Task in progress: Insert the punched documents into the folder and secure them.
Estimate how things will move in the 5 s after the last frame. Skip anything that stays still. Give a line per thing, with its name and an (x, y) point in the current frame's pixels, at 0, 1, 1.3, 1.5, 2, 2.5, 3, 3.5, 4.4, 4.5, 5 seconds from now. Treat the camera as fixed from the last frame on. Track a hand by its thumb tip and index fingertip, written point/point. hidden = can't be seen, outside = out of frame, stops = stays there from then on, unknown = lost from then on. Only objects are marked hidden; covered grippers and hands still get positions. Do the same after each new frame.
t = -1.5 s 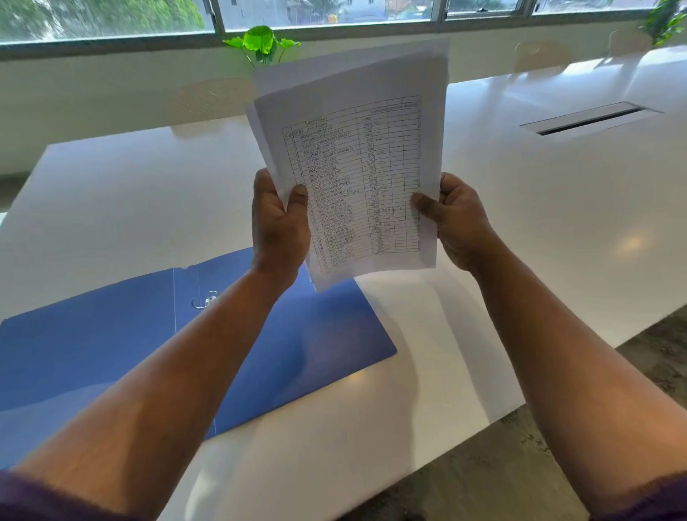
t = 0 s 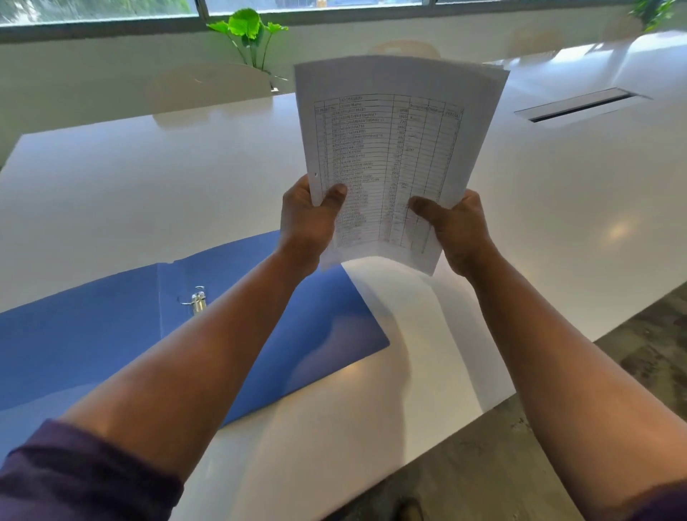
stack of punched white documents: (389, 163) (450, 170) (448, 176) (448, 184) (407, 171) (255, 228) (229, 267) (263, 267) (256, 271) stops
left hand: (345, 185)/(346, 176) (424, 189)/(415, 176) (421, 206)/(412, 192) (420, 214)/(411, 197) (373, 218)/(369, 199) (216, 261)/(222, 239) (185, 299)/(183, 287) (192, 316)/(193, 308) (200, 314)/(189, 309) (184, 295)/(172, 292) (192, 280)/(196, 281)
right hand: (414, 198)/(416, 179) (468, 213)/(476, 192) (461, 227)/(465, 205) (462, 230)/(465, 209) (432, 211)/(426, 197) (301, 242)/(288, 225) (269, 261)/(262, 255) (298, 259)/(293, 255) (290, 261)/(283, 253) (290, 261)/(283, 255) (285, 257)/(278, 250)

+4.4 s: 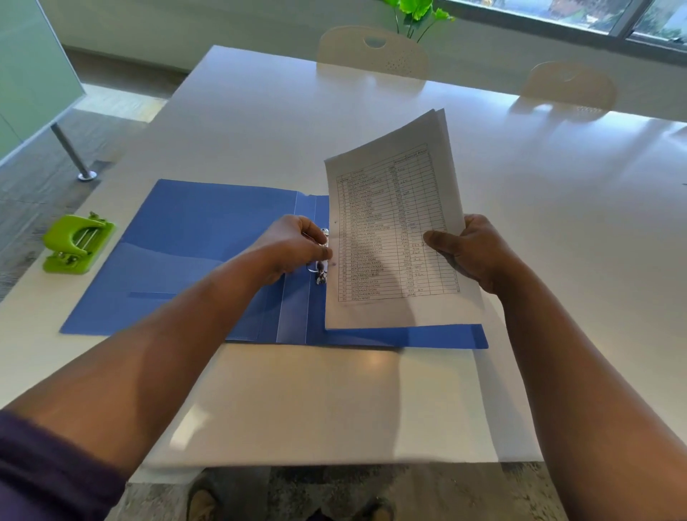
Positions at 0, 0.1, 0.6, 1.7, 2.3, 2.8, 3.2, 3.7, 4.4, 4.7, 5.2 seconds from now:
stack of punched white documents: (394, 231) (394, 232) (392, 227) (385, 257) (393, 225) stops
blue ring binder folder: (288, 275) (288, 275) (288, 275) (288, 275) (288, 275) (288, 275) (288, 275) (288, 275) (288, 275) (288, 275) (300, 245)
left hand: (329, 247)/(321, 238) (323, 225)/(313, 218) (328, 216)/(332, 218) (326, 223)/(322, 214) (314, 263)/(305, 269) (317, 267)/(310, 268) (327, 246)/(319, 248) (324, 243)/(311, 252) (321, 244)/(330, 236) (326, 241)/(324, 243) (340, 251)/(341, 229)
right hand: (428, 235)/(423, 225) (427, 235)/(423, 227) (424, 230)/(420, 221) (422, 254)/(428, 234) (391, 251)/(387, 237) (339, 261)/(341, 262) (343, 244)/(345, 247) (345, 245)/(348, 258) (347, 245)/(345, 256) (344, 243)/(347, 257) (348, 250)/(350, 256)

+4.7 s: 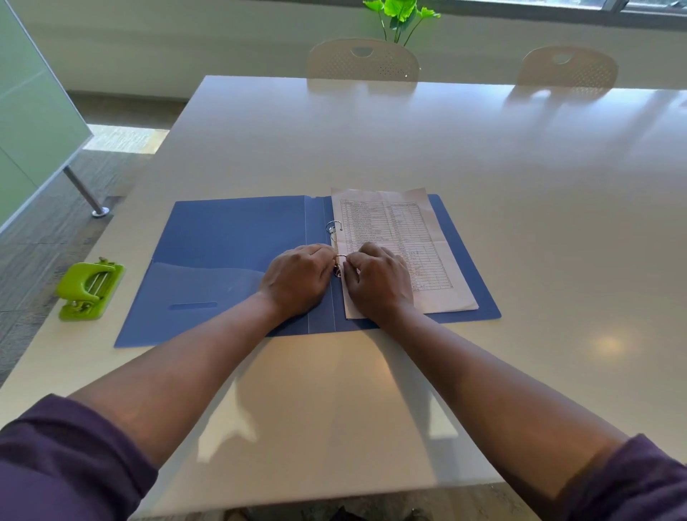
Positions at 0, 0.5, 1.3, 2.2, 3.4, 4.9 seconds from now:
stack of punched white documents: (396, 247) (396, 247) (396, 247) (385, 246) (348, 249) (345, 240)
blue ring binder folder: (315, 265) (302, 273) (296, 284) stops
left hand: (330, 260)/(329, 262) (345, 270)/(345, 246) (359, 279)/(345, 256) (360, 280)/(345, 255) (280, 234)/(288, 229) (285, 211)/(288, 218)
right hand: (349, 261)/(353, 274) (353, 267)/(356, 273) (446, 268)/(462, 261) (439, 232)/(444, 243) (434, 274)/(468, 270) (305, 296)/(310, 287)

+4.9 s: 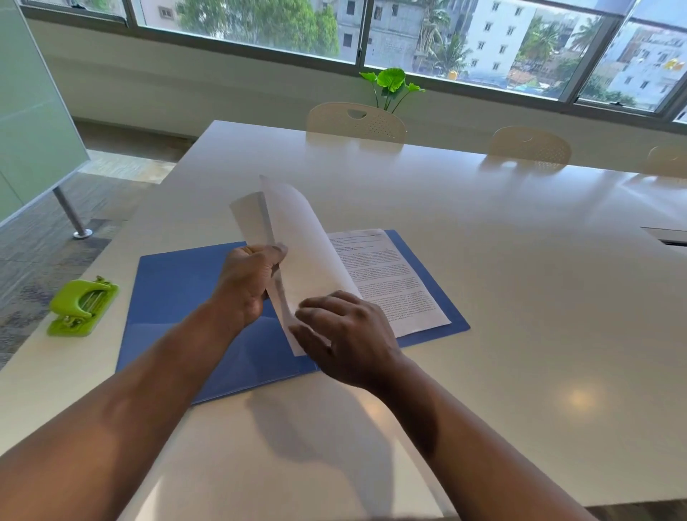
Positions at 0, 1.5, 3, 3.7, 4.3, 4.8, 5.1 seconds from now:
stack of punched white documents: (338, 274) (322, 288) (309, 278) (315, 292) (314, 288) (260, 285) (264, 286)
left hand: (283, 246)/(285, 253) (211, 262)/(210, 266) (219, 258)/(226, 267) (215, 272)/(207, 278) (213, 282)/(210, 253) (218, 234)/(235, 257) (225, 265)/(223, 269)
right hand: (298, 323)/(302, 316) (436, 289)/(439, 306) (277, 280)/(273, 292) (407, 320)/(443, 310) (402, 257)/(403, 270) (276, 290)/(286, 300) (245, 359)/(252, 323)

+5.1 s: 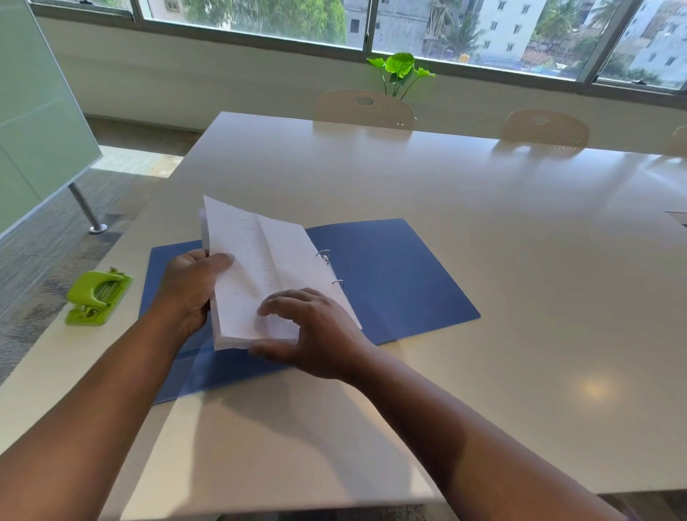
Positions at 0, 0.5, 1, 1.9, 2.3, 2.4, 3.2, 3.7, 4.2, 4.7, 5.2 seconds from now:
stack of punched white documents: (270, 274) (281, 250) (391, 243) (394, 266) stops
blue ring binder folder: (303, 295) (303, 295) (303, 295) (303, 295) (301, 291) (303, 290) (311, 288) (311, 288) (311, 288) (310, 287) (313, 278)
left hand: (232, 255)/(231, 259) (250, 228)/(216, 197) (325, 262)/(321, 252) (348, 294)/(344, 274) (335, 289)/(342, 267) (334, 288)/(342, 268) (302, 283)/(305, 267) (254, 275)/(198, 265) (243, 275)/(162, 254) (205, 251)/(164, 238) (207, 167)/(214, 175)
right hand: (254, 347)/(260, 311) (313, 310)/(305, 264) (398, 277)/(392, 266) (402, 288)/(431, 255) (341, 289)/(331, 272) (340, 288)/(329, 272) (336, 286)/(336, 289) (336, 284)/(336, 291) (336, 285)/(338, 296) (337, 284)/(338, 295) (335, 287)/(332, 283)

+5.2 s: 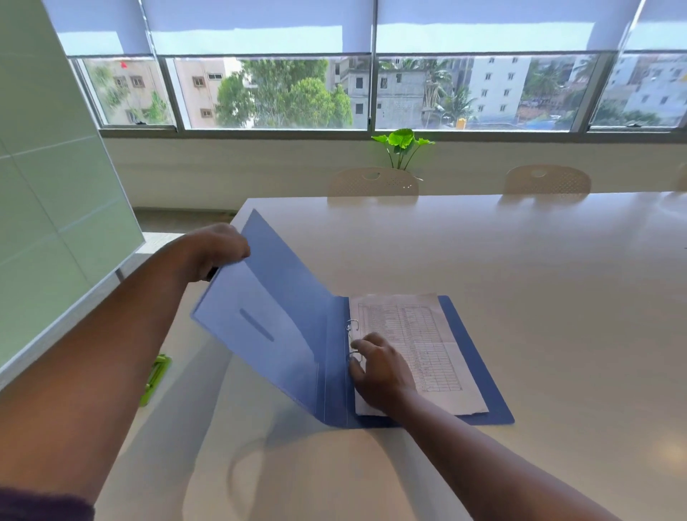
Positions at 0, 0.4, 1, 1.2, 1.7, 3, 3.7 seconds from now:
blue ring binder folder: (333, 349) (370, 341) (412, 349) (412, 355) (407, 356) (346, 338) (344, 339)
left hand: (238, 258)/(244, 263) (364, 214)/(357, 246) (395, 350)/(389, 327) (396, 357)/(389, 335) (373, 337)/(347, 333) (316, 328)/(285, 300) (327, 333)/(302, 304)
right hand: (355, 355)/(353, 350) (399, 292)/(389, 296) (471, 350)/(476, 346) (442, 352)/(470, 357) (432, 364)/(472, 354) (385, 342)/(401, 334) (381, 326)/(400, 306)

